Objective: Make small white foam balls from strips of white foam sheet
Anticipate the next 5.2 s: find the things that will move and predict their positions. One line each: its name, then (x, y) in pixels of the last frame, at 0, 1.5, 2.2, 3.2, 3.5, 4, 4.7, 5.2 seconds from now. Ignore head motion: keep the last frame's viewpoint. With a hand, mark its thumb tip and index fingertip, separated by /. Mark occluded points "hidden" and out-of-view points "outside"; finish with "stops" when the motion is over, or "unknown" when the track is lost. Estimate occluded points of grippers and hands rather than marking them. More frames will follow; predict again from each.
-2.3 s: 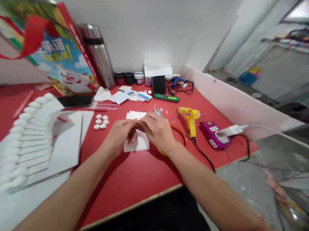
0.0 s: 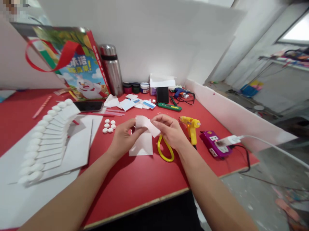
thin white foam sheet: (148, 125) (152, 134) (152, 140) (154, 137) (155, 134) (155, 135) (156, 144) (154, 134)
left hand: (145, 127)/(143, 125) (136, 121)/(135, 119) (139, 120)/(142, 123) (141, 126)/(143, 122) (139, 127)/(143, 125) (140, 127)/(141, 123) (144, 131)/(144, 128) (139, 128)/(141, 123)
right hand: (154, 123)/(154, 123) (152, 125)/(149, 118) (155, 130)/(148, 130) (150, 129)/(148, 123) (155, 128)/(151, 127) (160, 115)/(149, 116) (146, 135)/(144, 135) (151, 131)/(145, 125)

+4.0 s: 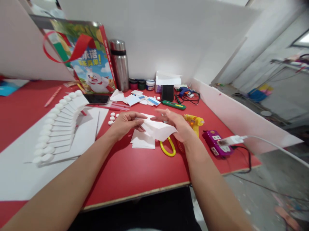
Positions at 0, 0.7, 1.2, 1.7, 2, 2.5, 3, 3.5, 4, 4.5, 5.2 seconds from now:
thin white foam sheet: (159, 130) (159, 138) (158, 129) (159, 119) (164, 140) (165, 141) (168, 141) (169, 141) (167, 143) (167, 143) (167, 146)
left hand: (145, 121)/(146, 118) (149, 125)/(148, 123) (143, 121)/(145, 117) (139, 119)/(140, 115) (146, 126)/(148, 124) (148, 126)/(149, 125) (148, 127)/(150, 127) (150, 127)/(153, 126) (152, 127)/(148, 133) (148, 131)/(146, 134) (150, 126)/(147, 133)
right hand: (165, 110)/(154, 111) (151, 128)/(148, 129) (155, 125)/(150, 120) (173, 112)/(165, 111) (154, 116)/(150, 118) (150, 127)/(151, 131) (150, 125)/(153, 130) (153, 124)/(155, 127) (153, 127)/(154, 131) stops

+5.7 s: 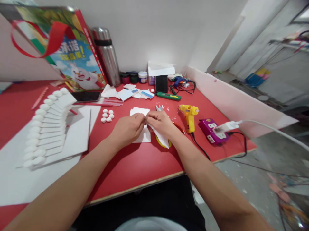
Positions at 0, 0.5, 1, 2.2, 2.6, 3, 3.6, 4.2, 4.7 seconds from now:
thin white foam sheet: (160, 135) (157, 129) (158, 129) (157, 134) (158, 134) (159, 134) (156, 134) stops
left hand: (142, 121)/(141, 124) (142, 118)/(141, 124) (142, 117)/(141, 124) (142, 120)/(141, 125) (142, 121)/(140, 120) (144, 121)/(147, 119) (143, 117)/(144, 123) stops
right hand: (147, 120)/(147, 125) (147, 110)/(145, 121) (147, 112)/(145, 117) (144, 118)/(148, 118) (145, 117)/(148, 118) (146, 117)/(148, 118) (144, 115)/(146, 117) (143, 116)/(147, 119) (145, 117)/(148, 119)

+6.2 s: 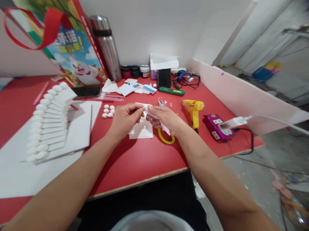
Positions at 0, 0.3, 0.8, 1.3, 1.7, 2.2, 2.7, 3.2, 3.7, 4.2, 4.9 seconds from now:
thin white foam sheet: (155, 118) (149, 112) (153, 114) (146, 111) (148, 110) (154, 118) (151, 117) (147, 111) (149, 110) (145, 111) (149, 108)
right hand: (146, 106)/(148, 116) (146, 108)/(152, 119) (148, 104)/(150, 115) (146, 111)/(154, 120) (148, 109)/(155, 118) (147, 104)/(149, 118) (143, 108)/(148, 118) (145, 109)/(148, 114) (148, 108)/(149, 113) (142, 109)/(148, 115) (149, 111)/(148, 110)

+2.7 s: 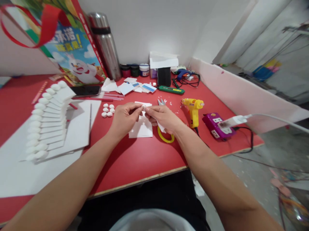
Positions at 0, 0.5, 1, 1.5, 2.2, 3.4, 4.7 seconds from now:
thin white foam sheet: (151, 116) (147, 110) (148, 109) (145, 110) (149, 107) (146, 110) (147, 110)
left hand: (143, 108)/(146, 109) (144, 109)/(147, 111) (146, 110)/(151, 107) (144, 109)/(148, 110) (142, 108)/(143, 106) (144, 108)/(147, 109) (136, 102)/(137, 102)
right hand: (142, 107)/(148, 117) (145, 108)/(147, 113) (147, 106)/(149, 112) (141, 107)/(148, 114) (149, 110)/(148, 109) (141, 107)/(146, 114) (149, 109)/(143, 110)

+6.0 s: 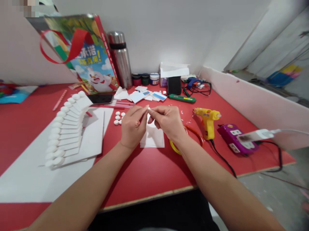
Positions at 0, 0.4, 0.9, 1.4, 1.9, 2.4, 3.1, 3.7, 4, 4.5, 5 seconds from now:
thin white foam sheet: (149, 109) (153, 114) (151, 114) (151, 113) (153, 113) (151, 114) (151, 112) (153, 114) (151, 113) stops
left hand: (147, 113)/(151, 108) (153, 116)/(155, 114) (151, 115)/(153, 116) (151, 114)/(151, 114) (151, 116)/(156, 116) (153, 114)/(154, 115) (152, 112)/(153, 113) (153, 115)/(156, 113) (153, 114)/(156, 115) (151, 114)/(154, 113) (152, 112)/(153, 112)
right hand: (148, 110)/(148, 119) (151, 113)/(153, 122) (149, 114)/(152, 122) (152, 114)/(154, 121) (154, 114)/(153, 121) (150, 112)/(153, 120) (152, 114)/(154, 122) (153, 114)/(153, 120) (151, 113)/(152, 120) (152, 112)/(152, 118) (153, 112)/(155, 122)

